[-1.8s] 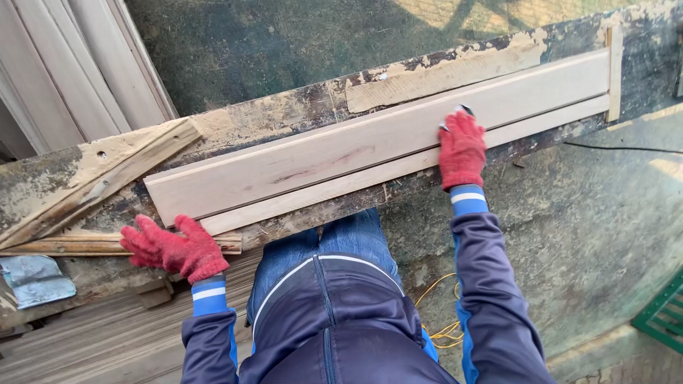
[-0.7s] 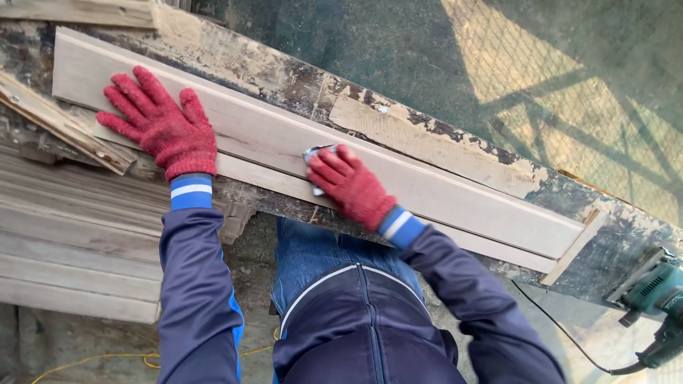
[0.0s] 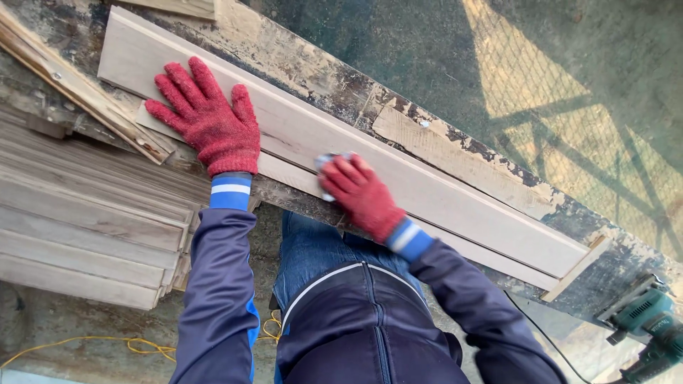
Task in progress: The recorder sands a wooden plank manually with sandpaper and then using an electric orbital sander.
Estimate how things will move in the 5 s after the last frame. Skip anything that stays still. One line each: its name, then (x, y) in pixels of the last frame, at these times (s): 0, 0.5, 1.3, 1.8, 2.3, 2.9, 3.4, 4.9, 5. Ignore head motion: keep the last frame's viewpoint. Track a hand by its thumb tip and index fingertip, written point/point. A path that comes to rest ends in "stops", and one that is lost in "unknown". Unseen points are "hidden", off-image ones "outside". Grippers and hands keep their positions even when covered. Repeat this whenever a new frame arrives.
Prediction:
long pale wooden plank: (326, 144) (333, 140) (351, 147) (360, 149) (359, 153) (354, 153) (394, 154) (342, 122) (343, 125)
folded piece of sandpaper: (327, 167) (316, 145) (384, 141) (326, 122) (426, 162) (391, 165) (515, 202) (284, 101) (335, 130)
left hand: (243, 84)/(194, 59) (250, 82)/(202, 57) (244, 90)/(198, 69) (243, 102)/(195, 84) (247, 108)/(202, 87) (241, 107)/(199, 85) (244, 111)/(225, 79) (190, 91)/(162, 70) (187, 92)/(160, 70)
right hand: (338, 197)/(318, 174) (313, 177)/(303, 150) (372, 157)/(377, 137) (306, 159)/(311, 123) (400, 176)/(412, 158) (371, 180)/(382, 160) (494, 208)/(507, 195) (271, 124)/(273, 106) (325, 152)/(324, 136)

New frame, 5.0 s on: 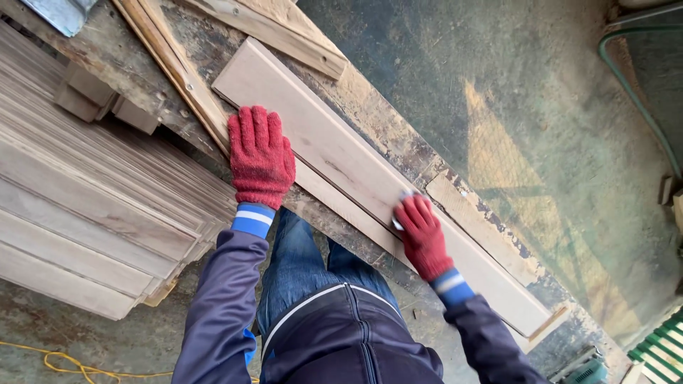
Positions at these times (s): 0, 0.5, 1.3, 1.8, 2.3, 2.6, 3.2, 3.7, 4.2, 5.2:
long pale wooden plank: (368, 181) (378, 176) (380, 195) stops
folded piece of sandpaper: (403, 205) (317, 108) (294, 116) (371, 182) (481, 231) (393, 178) (389, 178) (399, 203) (261, 93) (400, 220)
left hand: (285, 137)/(273, 114) (283, 130)/(273, 108) (235, 89)/(232, 81) (239, 98)/(234, 88) (235, 89)/(237, 94) (230, 90)/(234, 94) (237, 96)/(241, 92) (246, 90)/(246, 83) (224, 73)/(218, 62) (220, 69)/(221, 58)
right hand: (390, 220)/(392, 206) (298, 136)/(302, 114) (280, 147)/(281, 127) (359, 191)/(362, 181) (466, 235)/(475, 224) (366, 199)/(382, 175) (367, 202)/(377, 177) (378, 222)/(386, 205) (248, 131)/(245, 106) (384, 247)/(389, 219)

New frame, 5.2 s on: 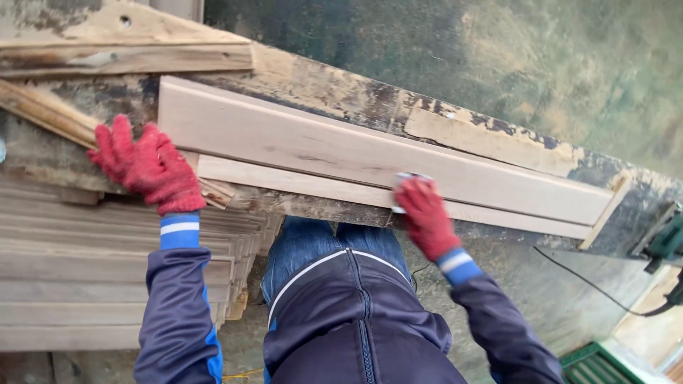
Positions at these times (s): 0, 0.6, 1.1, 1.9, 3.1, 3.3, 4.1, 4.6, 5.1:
long pale wooden plank: (374, 158) (374, 158) (384, 147) (373, 152) (376, 169) (382, 164) (394, 168) (388, 155) (436, 168)
folded piece of sandpaper: (407, 183) (386, 150) (507, 159) (488, 188) (565, 188) (525, 180) (490, 197) (562, 206) (438, 184)
left hand: (162, 137)/(158, 127) (189, 149)/(175, 146) (387, 197)/(354, 161) (373, 199)/(343, 157) (380, 209)/(379, 148) (387, 210)/(382, 148) (407, 171)/(378, 162) (294, 163)/(248, 139) (178, 103)/(161, 78)
right hand: (404, 216)/(393, 188) (381, 179)/(382, 155) (488, 170)/(494, 157) (475, 210)/(478, 196) (555, 192)/(560, 185) (512, 190)/(519, 181) (481, 213)/(489, 199) (541, 200)/(551, 197) (423, 210)/(424, 194)

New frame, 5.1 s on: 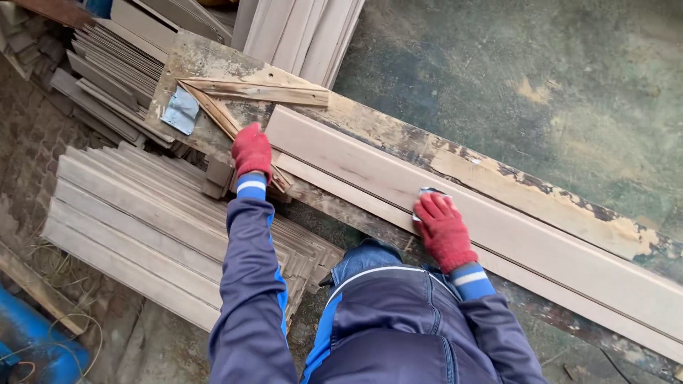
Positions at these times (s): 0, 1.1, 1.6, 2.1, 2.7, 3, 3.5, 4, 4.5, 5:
long pale wooden plank: (470, 219) (424, 218) (421, 236) (480, 238) (437, 210) (417, 213) (382, 208) (366, 200) (379, 202) (393, 208)
folded piece of sandpaper: (429, 197) (555, 266) (544, 270) (502, 251) (428, 221) (391, 224) (304, 209) (286, 203) (284, 205) (418, 234)
right hand: (418, 222)/(417, 206) (590, 279)/(573, 259) (575, 278)/(567, 270) (513, 267)/(507, 256) (409, 229)/(420, 221) (390, 226)/(395, 223) (305, 214)/(311, 208) (283, 207)/(287, 201) (289, 207)/(286, 202) (416, 237)/(418, 234)

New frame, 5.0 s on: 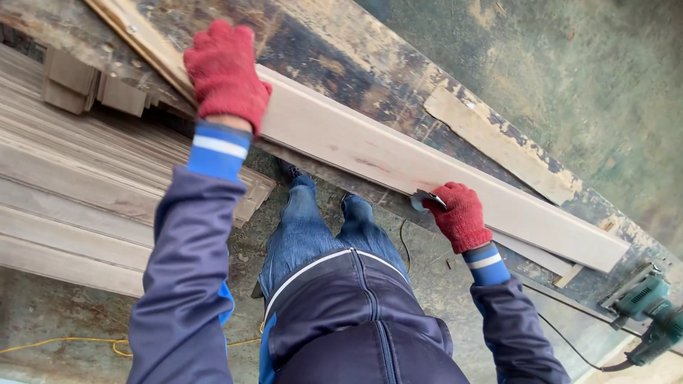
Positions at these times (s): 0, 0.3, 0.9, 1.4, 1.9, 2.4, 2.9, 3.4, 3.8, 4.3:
long pale wooden plank: (411, 169) (434, 172) (439, 171) (448, 174) (457, 179) (460, 185) (472, 185) (503, 199) (527, 213) (536, 214)
folded piece of sandpaper: (427, 201) (391, 189) (384, 190) (461, 211) (492, 221) (436, 213) (478, 217) (543, 238) (508, 235) (533, 237)
left hand: (268, 83)/(247, 42) (375, 110)/(364, 68) (377, 111)/(363, 73) (377, 111)/(365, 74) (381, 107)/(383, 65) (478, 164)/(484, 130) (480, 166)/(478, 133) (481, 164)/(524, 152) (542, 202)/(543, 176) (537, 199)/(547, 171)
right hand: (423, 203)/(427, 200) (396, 190)/(396, 182) (392, 193)/(398, 187) (459, 209)/(460, 207) (495, 221)/(494, 218) (451, 208)/(454, 206) (486, 213)/(495, 216) (551, 237)/(550, 238) (517, 230)/(520, 232) (546, 234)/(548, 234)

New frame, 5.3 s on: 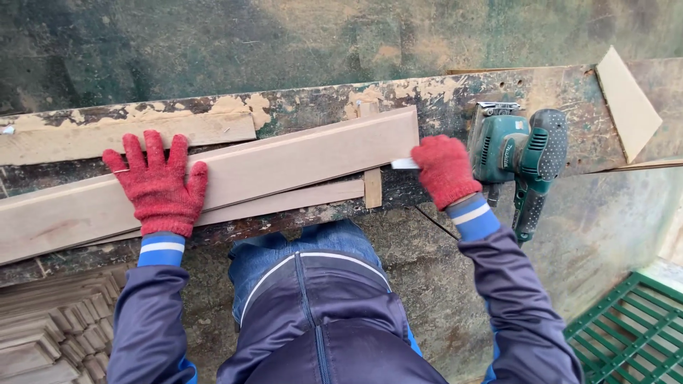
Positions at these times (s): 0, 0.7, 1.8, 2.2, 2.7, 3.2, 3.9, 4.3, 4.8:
long pale wooden plank: (149, 197) (131, 197) (81, 210) (63, 215) (176, 188) (140, 221) (86, 227) (75, 231) (63, 239)
folded piece of sandpaper: (404, 164) (407, 202) (437, 200) (449, 191) (380, 158) (267, 195) (27, 251) outside outside
left hand: (205, 167)/(181, 135) (218, 210)/(183, 159) unknown
right hand: (427, 160)/(424, 160) (398, 207)/(414, 206) (424, 202)/(443, 189) (433, 186)/(448, 181) (369, 162)/(378, 157) (266, 207)/(258, 189) (26, 252)/(29, 245) outside outside

